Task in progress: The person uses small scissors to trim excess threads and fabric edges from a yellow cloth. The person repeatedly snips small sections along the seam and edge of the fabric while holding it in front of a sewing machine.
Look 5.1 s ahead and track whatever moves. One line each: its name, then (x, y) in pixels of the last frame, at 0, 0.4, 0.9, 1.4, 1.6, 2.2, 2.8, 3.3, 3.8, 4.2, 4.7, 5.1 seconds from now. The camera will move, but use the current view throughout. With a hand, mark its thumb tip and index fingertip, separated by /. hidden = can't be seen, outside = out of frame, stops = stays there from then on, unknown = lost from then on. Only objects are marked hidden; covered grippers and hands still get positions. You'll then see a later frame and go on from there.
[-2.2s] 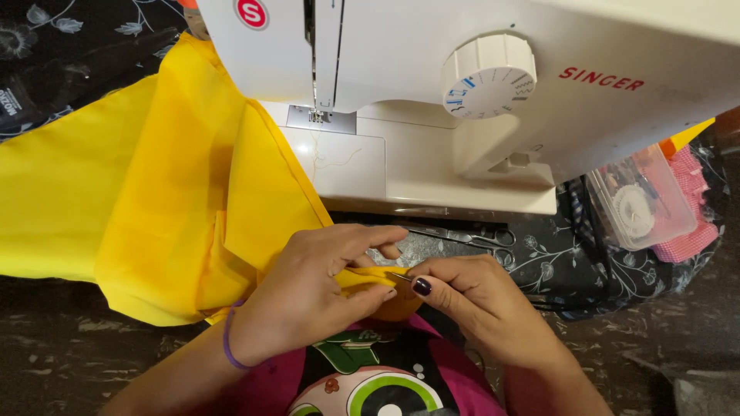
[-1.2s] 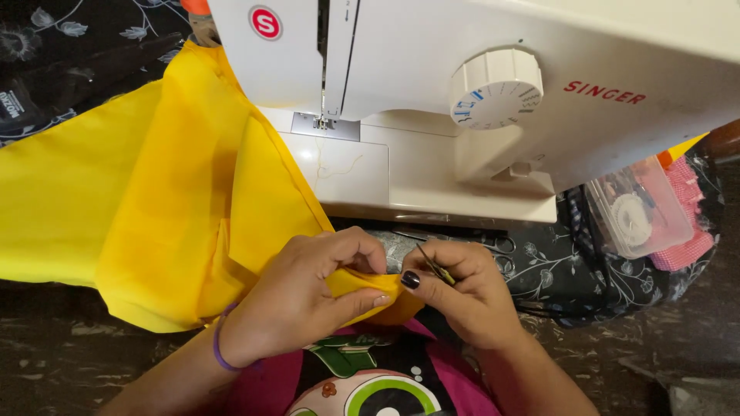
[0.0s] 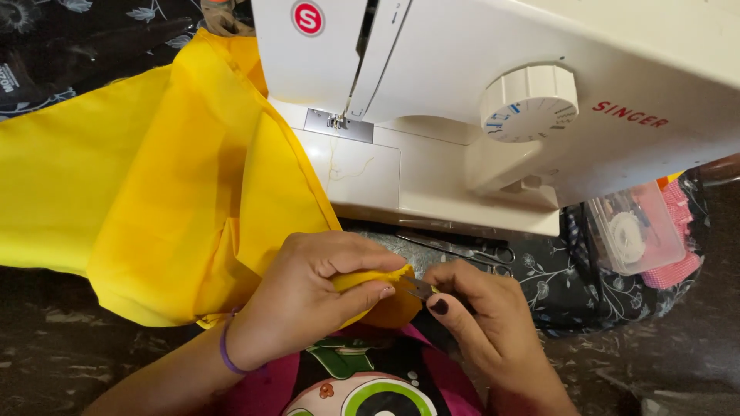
small thread snips: (430, 291) (426, 294) (426, 291) (428, 293) (427, 293) (427, 293) (436, 284) (427, 283) (440, 274) (437, 278) (434, 273) (447, 279)
left hand: (394, 286)/(404, 264) (393, 288)/(406, 266) (397, 289)/(412, 271) (401, 293)/(414, 276) (402, 296)/(416, 278) (399, 296)/(415, 280) (386, 301)/(409, 237) (383, 282)/(394, 258) (377, 279)/(386, 279) (383, 293)/(381, 301) (399, 309)/(378, 304) (402, 274)/(397, 285)
right hand: (436, 293)/(425, 301) (426, 296)/(421, 302) (422, 294)/(420, 299) (425, 298)/(426, 303) (425, 298)/(425, 305) (422, 301)/(426, 302) (435, 288)/(430, 298) (404, 288)/(404, 290) (411, 282)/(411, 282) (404, 282)/(403, 284) (410, 282)/(408, 289) (418, 282)/(418, 285)

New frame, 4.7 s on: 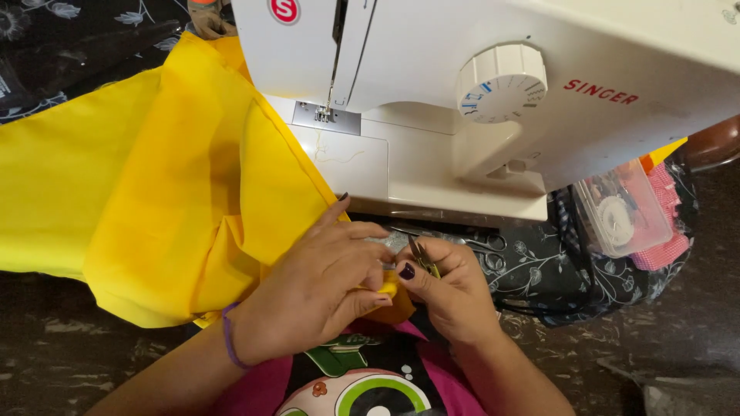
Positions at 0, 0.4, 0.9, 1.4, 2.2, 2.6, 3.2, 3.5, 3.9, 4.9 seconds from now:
small thread snips: (424, 259) (437, 264) (439, 256) (436, 260) (429, 275) (427, 282) (427, 285) (427, 286) (427, 283) (420, 280)
left hand: (389, 293)/(370, 290) (390, 258)/(387, 270) (385, 225)/(403, 247) (385, 258)/(407, 265) (394, 268)/(402, 254) (396, 276)/(406, 271) (400, 281)/(416, 277) stops
right hand: (401, 268)/(399, 276) (409, 268)/(409, 272) (402, 265)/(403, 257) (409, 270)/(402, 267) (432, 279)/(418, 279) (430, 288)/(424, 280) (428, 295)/(426, 281) (428, 296)/(426, 282) (428, 295)/(427, 278) (422, 291)/(421, 275)

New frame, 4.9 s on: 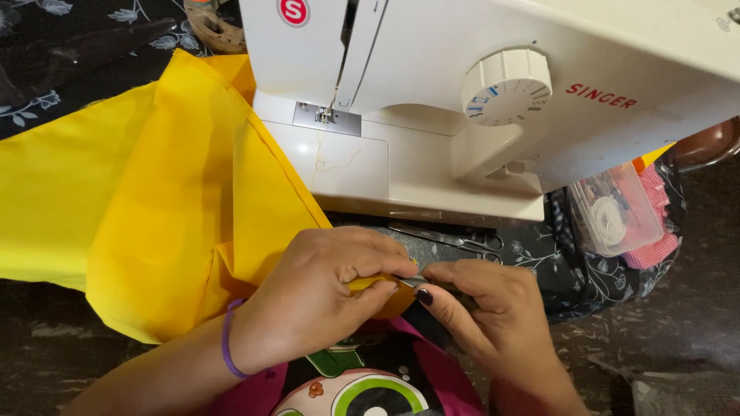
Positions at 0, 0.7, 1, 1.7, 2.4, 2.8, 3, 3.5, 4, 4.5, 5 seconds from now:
small thread snips: (421, 281) (421, 282) (420, 281) (418, 281) (415, 277) (413, 275) (414, 274) (407, 274) (416, 276) (449, 265) (455, 270)
left hand: (403, 278)/(419, 275) (401, 279)/(421, 272) (405, 279)/(423, 273) (399, 277)/(421, 271) (394, 275)/(419, 266) (394, 275)/(416, 267) (390, 271)/(415, 261) (389, 272)/(414, 263) (389, 274)/(414, 267) (395, 277)/(421, 245) (388, 260)/(407, 252)
right hand: (424, 292)/(422, 276) (426, 295)/(422, 275) (423, 290)/(414, 275) (423, 289)/(414, 274) (420, 286)/(412, 271) (417, 281)/(407, 269) (420, 281)/(414, 274) (413, 279)/(400, 268) (422, 284)/(416, 272) (407, 265)/(438, 277) (400, 283)/(445, 287)

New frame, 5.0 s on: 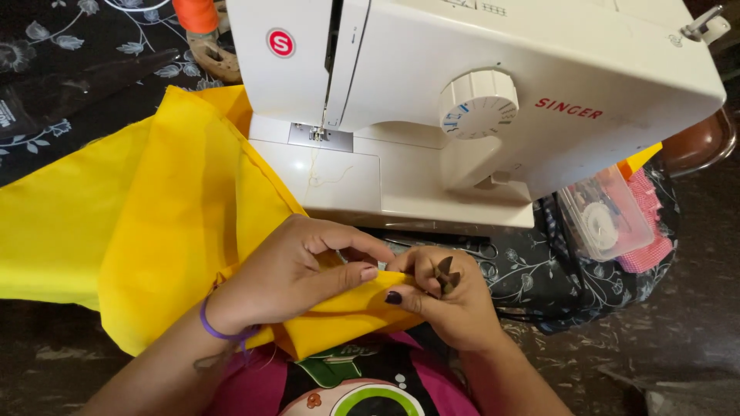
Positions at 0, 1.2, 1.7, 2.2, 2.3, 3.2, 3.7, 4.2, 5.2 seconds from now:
small thread snips: (445, 277) (461, 240) (435, 255) (421, 265) stops
left hand: (377, 269)/(396, 261) (384, 251)/(387, 248) (384, 258)/(388, 243) (390, 265)/(396, 250) (391, 264)/(398, 248) (393, 262)/(402, 245) (396, 261)/(404, 247) (398, 262)/(408, 247) (401, 269)/(412, 247)
right hand: (392, 292)/(436, 295) (412, 243)/(447, 254) (442, 267)/(431, 270) (421, 271)/(413, 272) (421, 269)/(416, 272) (420, 267)/(418, 275) (419, 266)/(419, 275) (418, 265)/(415, 270) (419, 268)/(421, 276)

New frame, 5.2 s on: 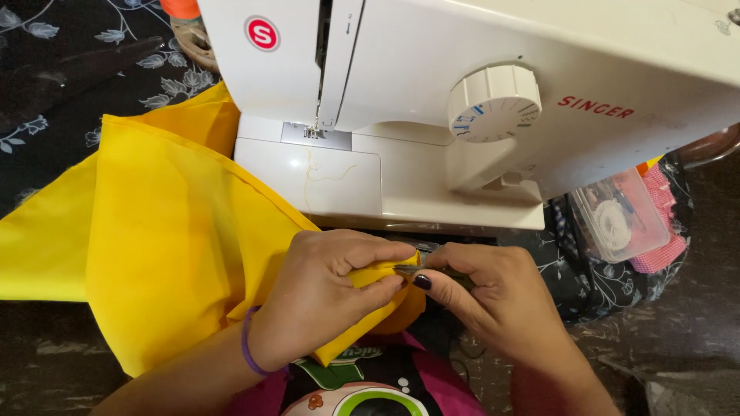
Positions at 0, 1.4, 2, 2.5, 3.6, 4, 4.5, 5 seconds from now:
yellow cloth: (190, 238) (188, 242) (185, 242) (186, 240) (172, 244) stops
small thread snips: (421, 270) (473, 262) (451, 262) (433, 255) (432, 268) (414, 268) stops
left hand: (403, 276)/(414, 253) (401, 281)/(412, 231) (395, 265)/(403, 259) (389, 274)/(381, 275) (374, 264)/(384, 264) (380, 267)/(385, 267) (384, 267)/(388, 269) (390, 265)/(391, 269)
right hand: (422, 276)/(423, 283) (431, 289)/(442, 271) (416, 268)/(414, 270) (405, 262)/(402, 258) (430, 291)/(420, 251) (410, 280)/(421, 253) (414, 278)/(424, 256) (414, 276)/(426, 255)

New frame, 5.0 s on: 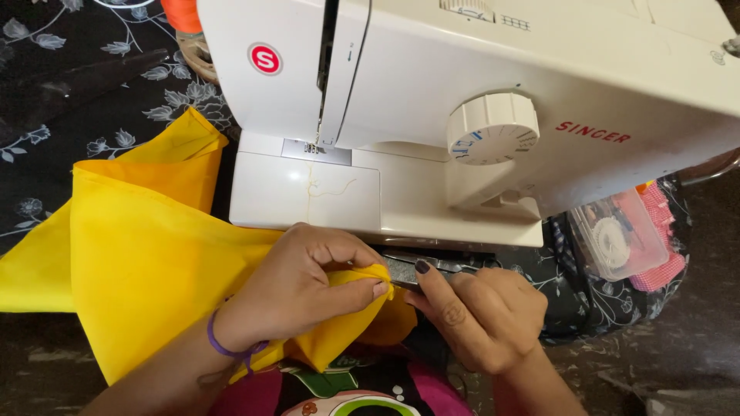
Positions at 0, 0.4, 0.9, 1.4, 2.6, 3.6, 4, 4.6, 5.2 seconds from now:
yellow cloth: (170, 263) (170, 264) (168, 264) (168, 266) (171, 265) (160, 269) (157, 272) stops
small thread snips: (414, 287) (414, 284) (414, 284) (414, 284) (414, 277) (409, 318) (420, 329) (426, 299) (459, 279)
left hand: (387, 283)/(388, 287) (387, 282)/(391, 285) (388, 283)/(388, 288) (388, 281)/(390, 287) (394, 282)/(395, 287) (383, 269)/(384, 266) (370, 272)/(377, 286) (368, 301)/(373, 296) (367, 286)/(365, 286)
right hand: (412, 294)/(424, 273) (413, 294)/(426, 274) (413, 293)/(427, 275) (415, 294)/(428, 275) (410, 290)/(427, 271) (403, 293)/(409, 287) (388, 324)/(401, 305) (406, 290)/(389, 273) (434, 269)/(414, 263)

